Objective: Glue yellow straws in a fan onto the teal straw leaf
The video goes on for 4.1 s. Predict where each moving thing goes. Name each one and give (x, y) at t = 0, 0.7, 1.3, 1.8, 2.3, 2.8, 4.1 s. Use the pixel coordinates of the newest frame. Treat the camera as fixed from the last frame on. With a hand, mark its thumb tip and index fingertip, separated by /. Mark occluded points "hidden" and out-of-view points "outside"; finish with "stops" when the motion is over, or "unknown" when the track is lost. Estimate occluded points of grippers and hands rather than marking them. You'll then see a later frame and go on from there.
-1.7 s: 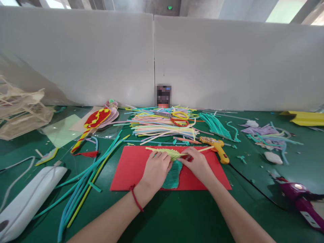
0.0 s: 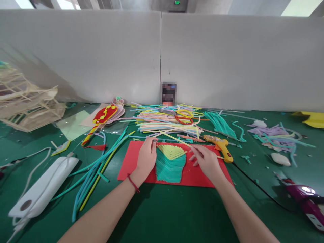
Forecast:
long pale yellow straw: (193, 148) (194, 147) (196, 146) (195, 148) (194, 148) (191, 152) (186, 156)
left hand: (154, 141)/(158, 141) (157, 143)/(160, 141) (160, 145)/(163, 144) (159, 145)/(162, 144) (156, 144)/(159, 144) (156, 142)/(159, 144) (166, 151)/(171, 156)
right hand: (192, 148)/(189, 149) (191, 147)/(189, 148) (193, 145)/(191, 149) (190, 147)/(188, 149) (189, 147)/(188, 151) (191, 152)/(190, 157) (184, 161)/(182, 157)

